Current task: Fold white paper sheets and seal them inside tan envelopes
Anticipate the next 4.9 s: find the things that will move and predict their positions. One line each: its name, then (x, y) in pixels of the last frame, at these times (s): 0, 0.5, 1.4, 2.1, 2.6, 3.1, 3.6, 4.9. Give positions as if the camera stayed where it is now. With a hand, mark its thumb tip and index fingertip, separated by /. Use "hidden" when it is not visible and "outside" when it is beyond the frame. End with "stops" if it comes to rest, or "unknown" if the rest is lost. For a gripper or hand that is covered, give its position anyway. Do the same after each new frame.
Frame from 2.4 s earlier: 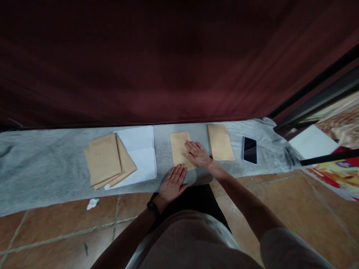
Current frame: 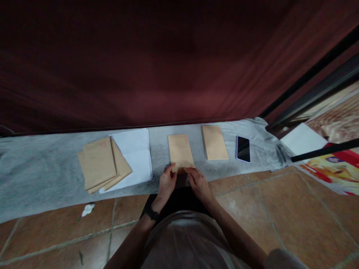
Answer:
left hand: (174, 173)/(176, 165) (188, 161)/(189, 152) (189, 167)/(191, 157) (181, 190)/(181, 173) (182, 190)/(181, 173) (182, 190)/(180, 173) (181, 189)/(180, 173) (187, 185)/(191, 172)
right hand: (188, 175)/(184, 170) (185, 184)/(183, 174) (186, 182)/(184, 173) (195, 179)/(192, 170) (195, 169)/(193, 166) (185, 169)/(186, 174) (191, 168)/(190, 172) (182, 149)/(183, 140)

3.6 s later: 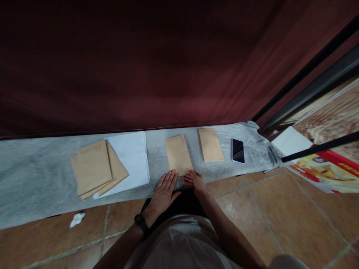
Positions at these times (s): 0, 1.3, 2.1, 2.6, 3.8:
left hand: (179, 192)/(178, 175) (185, 187)/(188, 174) (184, 177)/(186, 167) (186, 152)/(186, 144) (175, 182)/(182, 174)
right hand: (189, 170)/(187, 174) (179, 151)/(180, 142) (188, 183)/(186, 170) (187, 182)/(185, 171) (191, 170)/(190, 167)

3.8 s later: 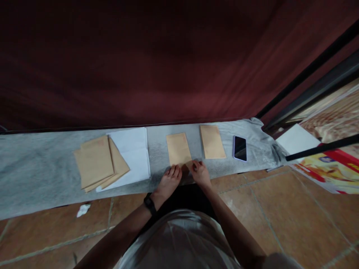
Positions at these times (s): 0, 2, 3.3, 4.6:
tan envelope: (179, 150) (180, 153) (213, 142) (213, 143)
left hand: (175, 178)/(183, 170) (178, 171)/(177, 170) (177, 173)/(178, 172) (142, 182)/(142, 175)
right hand: (192, 166)/(190, 163) (188, 167)/(188, 171) (215, 155)/(215, 159) (215, 157)/(212, 163)

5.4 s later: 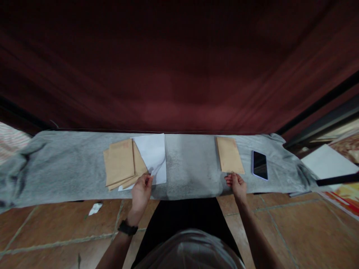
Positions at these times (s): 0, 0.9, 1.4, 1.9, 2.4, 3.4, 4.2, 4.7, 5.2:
white paper sheet: (149, 155) (149, 154) (153, 157) (193, 161) (196, 162) (195, 162) (207, 155) (196, 166) (196, 159)
left hand: (152, 177)/(151, 179) (150, 178)/(146, 180) (166, 178)/(167, 179) (202, 191)/(205, 191) (203, 187)/(203, 183) unknown
right hand: (232, 172)/(228, 177) (233, 173)/(228, 177) (234, 173)/(228, 177) (223, 176)/(219, 177) (215, 175)/(212, 169) (201, 174)/(205, 164) (222, 168)/(220, 161) (211, 181)/(211, 180) (202, 179)/(201, 177)

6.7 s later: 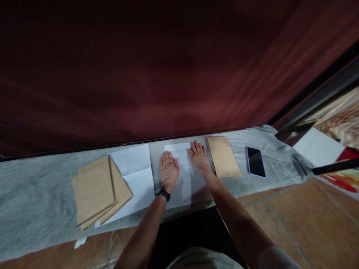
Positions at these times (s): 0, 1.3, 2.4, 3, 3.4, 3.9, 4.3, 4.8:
left hand: (176, 160)/(170, 152) (186, 206)/(185, 191) (178, 205)/(181, 190) (184, 195)/(182, 180) (179, 195)/(173, 181) (181, 168)/(179, 158) (174, 166)/(168, 157) (179, 154)/(177, 146)
right hand: (190, 150)/(192, 142) (193, 204)/(192, 188) (205, 201)/(200, 186) (186, 186)/(184, 175) (195, 183)/(198, 170) (183, 164)/(181, 156) (190, 158)/(194, 149) (179, 151)/(178, 145)

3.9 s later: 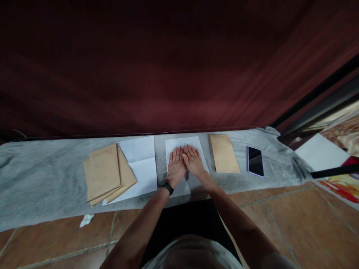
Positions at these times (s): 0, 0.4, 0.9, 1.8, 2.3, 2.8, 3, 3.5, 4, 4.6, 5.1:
white paper sheet: (186, 162) (186, 162) (186, 162) (186, 162) (186, 162) (186, 162) (186, 162) (186, 162) (186, 162) (186, 162) (190, 173)
left hand: (183, 161)/(182, 151) (176, 158)/(171, 149) (182, 148)/(181, 140) (183, 168)/(181, 157) (177, 173)/(173, 162) (182, 191)/(180, 177) (179, 195)/(177, 180) (171, 198)/(183, 189) (174, 198)/(182, 187) (168, 197)/(179, 188) (169, 203)/(175, 196)
right hand: (185, 156)/(184, 149) (192, 152)/(196, 144) (182, 145)/(182, 139) (185, 160)/(185, 152) (194, 168)/(198, 157) (197, 184)/(197, 173) (201, 188)/(201, 175) (202, 193)/(201, 178) (201, 191)/(199, 178) (201, 195)/(197, 183) (210, 200)/(204, 197)

